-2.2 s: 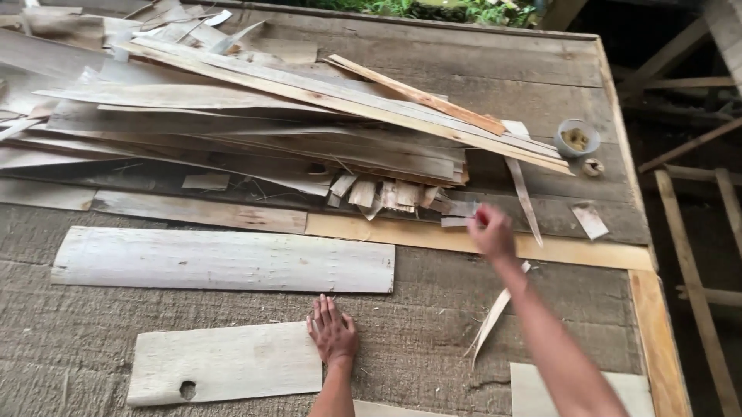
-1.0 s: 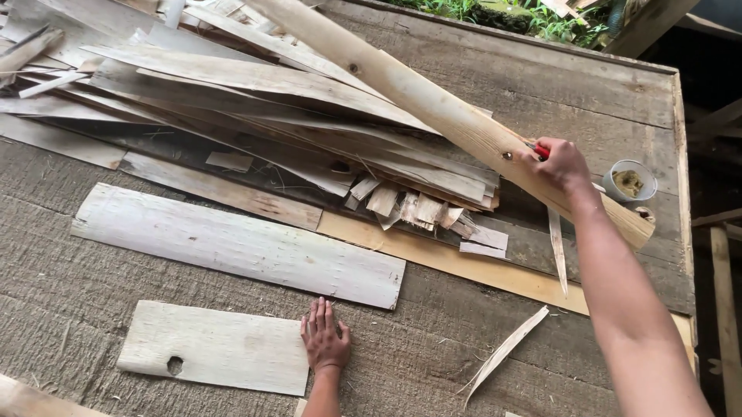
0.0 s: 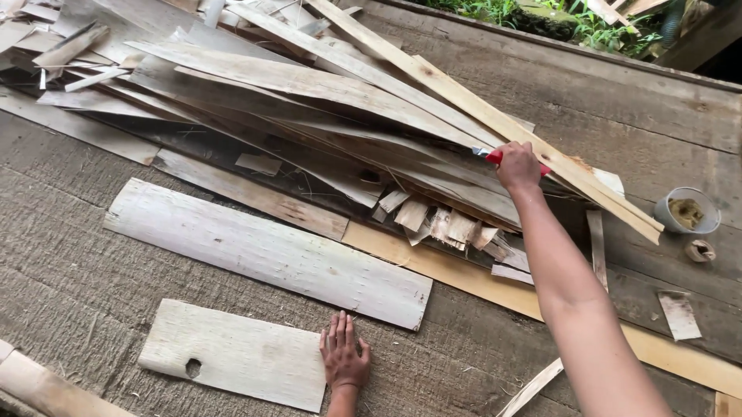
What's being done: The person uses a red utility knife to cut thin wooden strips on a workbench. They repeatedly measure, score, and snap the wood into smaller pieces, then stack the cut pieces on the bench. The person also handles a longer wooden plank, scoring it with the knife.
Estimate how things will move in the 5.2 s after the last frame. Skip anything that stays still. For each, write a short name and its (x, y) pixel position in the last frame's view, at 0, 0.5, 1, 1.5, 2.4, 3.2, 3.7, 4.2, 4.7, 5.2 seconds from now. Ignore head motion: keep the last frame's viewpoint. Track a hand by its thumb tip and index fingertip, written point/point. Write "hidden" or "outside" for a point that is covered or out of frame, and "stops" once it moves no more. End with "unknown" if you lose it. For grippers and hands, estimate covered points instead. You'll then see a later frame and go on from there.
red utility knife: (501, 158) (526, 118) (549, 90) (550, 103) (480, 136) (508, 109) (463, 225) (499, 237) (513, 278) outside
long brown-stained veneer sheet: hidden (331, 101) (331, 101) (331, 101) (360, 99) (419, 76) (372, 180) (382, 180) (417, 217) (320, 341)
wide pale tapered veneer sheet: (330, 89) (359, 78) (414, 79) (463, 70) (418, 71) (418, 71) (418, 71) (418, 71) (418, 71) hidden
left hand: (365, 341)/(349, 315) (365, 340)/(349, 314) (365, 341)/(349, 314) (364, 342)/(349, 316) (365, 341)/(348, 315) (365, 342)/(348, 316) (363, 341)/(348, 316) (365, 341)/(349, 315) (360, 341)/(349, 316) (285, 354)/(286, 344)
right hand: (503, 162)/(493, 159) (527, 119)/(522, 108) (542, 93)/(543, 101) (556, 103)/(551, 97) (481, 135)/(472, 129) (508, 91)/(499, 90) (462, 227)/(457, 222) (493, 215)/(499, 222) (516, 253)/(521, 262) (476, 399)/(482, 406)

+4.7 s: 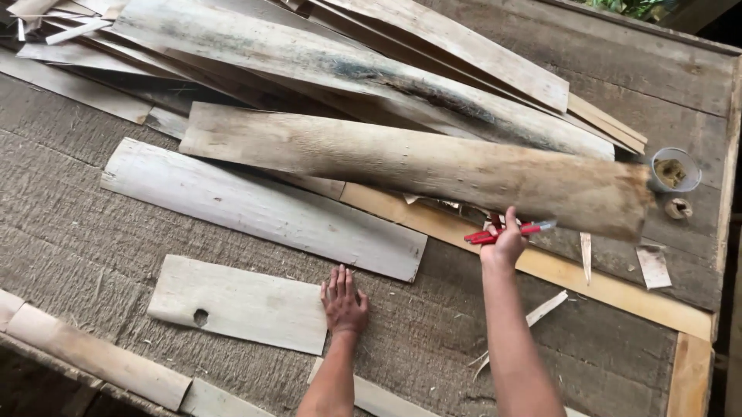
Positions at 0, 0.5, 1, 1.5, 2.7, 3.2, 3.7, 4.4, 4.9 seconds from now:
red utility knife: (506, 233) (462, 368) (390, 401) (422, 373) (352, 309) (351, 307) (358, 310) (400, 325) (391, 317)
long brown-stained veneer sheet: (417, 168) (324, 281) (254, 319) (289, 320) hidden (294, 311) stops
left hand: (360, 292)/(349, 269) (290, 302)/(290, 294) (234, 331)/(215, 337) (300, 332)/(306, 310) unknown
right hand: (510, 209)/(514, 217) (467, 342)/(472, 348) (384, 376)/(394, 375) (418, 349)/(428, 352) (344, 319)/(353, 321) (340, 319)/(350, 321) (345, 323)/(354, 323) (385, 334)/(394, 336) (377, 329)/(388, 329)

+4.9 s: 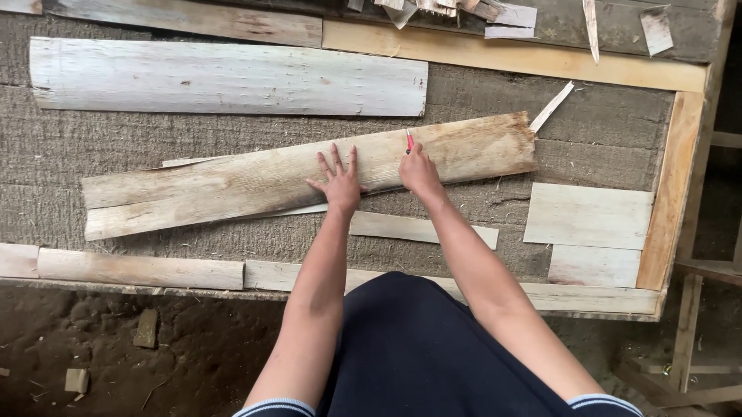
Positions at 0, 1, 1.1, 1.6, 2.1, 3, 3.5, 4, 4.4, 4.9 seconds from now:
red utility knife: (412, 144) (418, 199) (421, 210) (445, 226) (463, 196) (425, 190) (431, 189) (433, 198) stops
short narrow wooden strip: (421, 229) (421, 229) (421, 229) (424, 229) (424, 193) (394, 178) (401, 177) (402, 187) stops
left hand: (366, 190)/(353, 148) (368, 188)/(353, 147) (368, 187)/(353, 147) (367, 187)/(354, 146) (368, 189)/(354, 147) (356, 174)/(369, 140) (360, 183)/(376, 146) (385, 190)/(388, 158) (401, 189)/(395, 153) (401, 193)/(405, 151)
right hand: (402, 158)/(411, 158) (409, 215)/(415, 214) (413, 225)/(419, 223) (440, 246)/(442, 221) (449, 213)/(457, 211) (410, 206)/(419, 203) (415, 209)/(423, 204) (416, 215)/(425, 210) stops

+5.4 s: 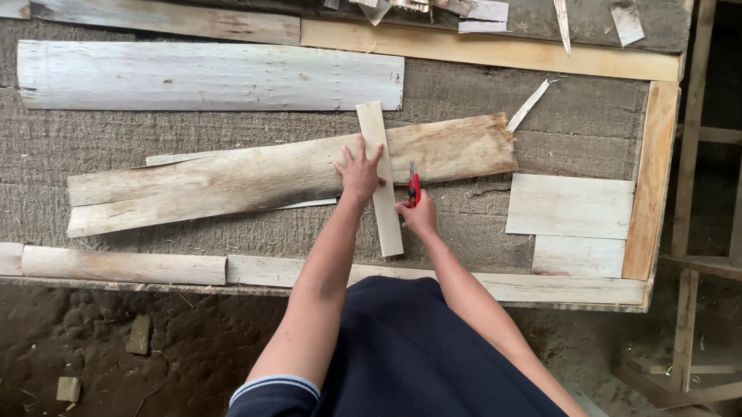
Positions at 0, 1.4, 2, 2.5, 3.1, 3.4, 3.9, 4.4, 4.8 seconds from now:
red utility knife: (414, 188) (424, 90) (421, 58) (417, 25) (409, 151) (398, 146) (392, 142) (396, 196) (403, 184)
long white veneer sheet: (210, 76) (210, 76) (218, 71) (206, 54) (200, 62) stops
right hand: (398, 207)/(408, 201) (408, 107)/(418, 108) (400, 77)/(409, 76) (391, 40)/(399, 41) (397, 160)/(406, 163) (392, 156)/(400, 159) (385, 153)/(394, 154) (387, 211)/(397, 211) (394, 194)/(402, 203)

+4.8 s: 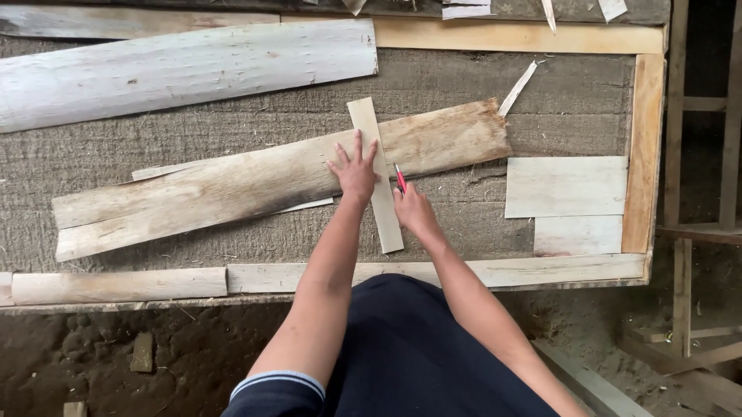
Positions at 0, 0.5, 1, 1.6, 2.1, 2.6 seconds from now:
red utility knife: (401, 181) (386, 135) (384, 138) (398, 200) (407, 209) (432, 217)
right hand: (393, 191)/(401, 199) (379, 146)/(391, 152) (377, 149)/(387, 153) (391, 213)/(399, 214) (401, 214)/(409, 220) (426, 229)/(437, 222)

